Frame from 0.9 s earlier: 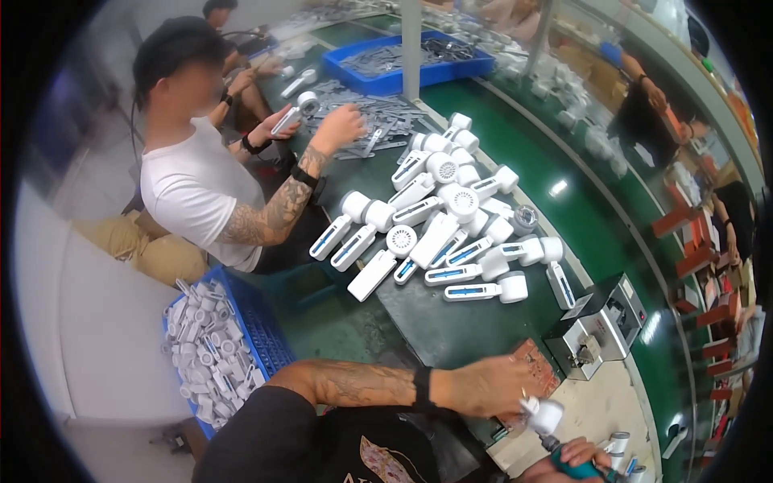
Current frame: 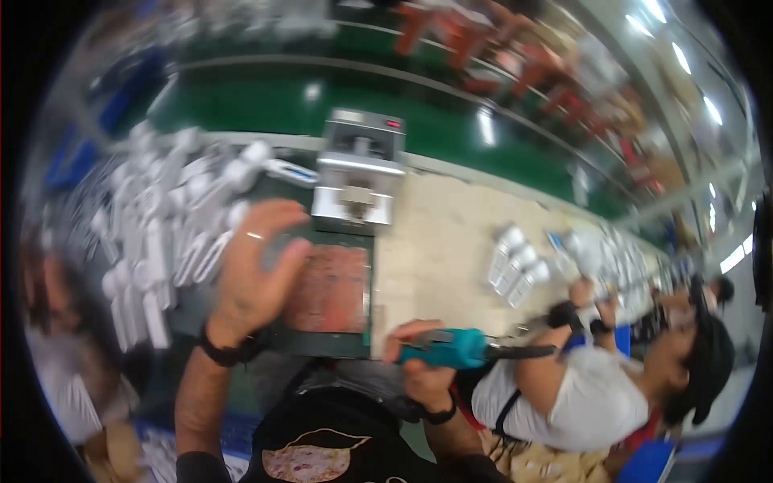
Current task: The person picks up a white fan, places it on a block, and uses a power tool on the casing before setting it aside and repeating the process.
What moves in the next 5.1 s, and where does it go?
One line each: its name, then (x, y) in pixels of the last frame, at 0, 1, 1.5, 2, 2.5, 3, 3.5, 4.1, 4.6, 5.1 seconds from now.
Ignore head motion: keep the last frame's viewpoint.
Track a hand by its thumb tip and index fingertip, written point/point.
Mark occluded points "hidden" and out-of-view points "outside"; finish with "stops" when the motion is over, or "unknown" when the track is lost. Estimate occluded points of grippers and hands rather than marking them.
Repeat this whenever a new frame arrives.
white handheld fan: hidden (425, 288) (369, 306) (367, 310) (368, 310) (369, 309) (373, 304) (373, 303) (365, 294) (361, 295)
teal electric screwdriver: (447, 349) (499, 305) (456, 297) (454, 290) (452, 289) (451, 288) (455, 276) (444, 213) (426, 174) (406, 171)
left hand: (294, 246)/(296, 220) (414, 307)/(414, 289) (368, 316)/(366, 293) (370, 320)/(367, 300) (371, 320)/(364, 301) (371, 320)/(364, 301) (372, 317)/(366, 296) (370, 315)/(364, 295) (365, 304)/(361, 281) (363, 307)/(361, 280)
right hand: (411, 366)/(407, 330) (471, 305)/(472, 288) (432, 310)/(414, 275) (426, 299)/(410, 269) (420, 296)/(405, 269) (415, 294)/(402, 265) (431, 288)/(407, 244) (413, 216)/(400, 197) (393, 169)/(389, 165) (374, 171)/(373, 176)

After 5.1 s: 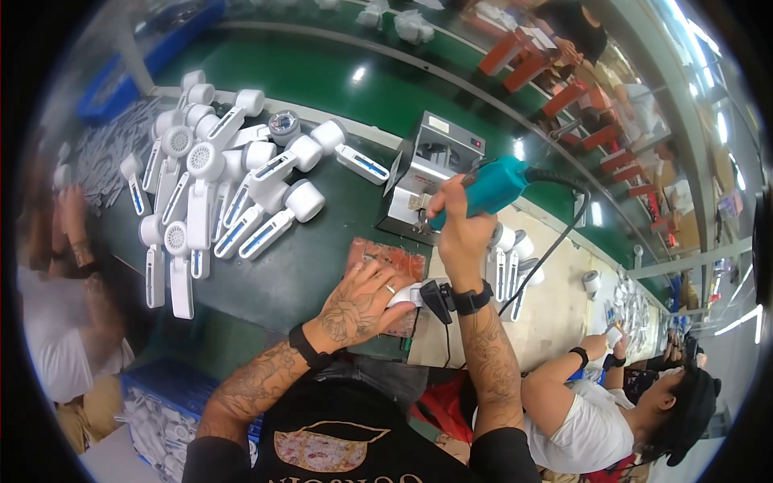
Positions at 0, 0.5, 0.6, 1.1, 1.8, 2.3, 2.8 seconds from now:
teal electric screwdriver: (487, 190) (502, 266) (499, 266) (495, 258) (509, 239) (499, 294) (494, 290)
right hand: (459, 183)/(451, 186) (467, 263)/(456, 247) (463, 262)/(454, 252) (465, 245)/(457, 244) (474, 231)/(463, 227) (462, 291)/(456, 279) (458, 289)/(454, 283)

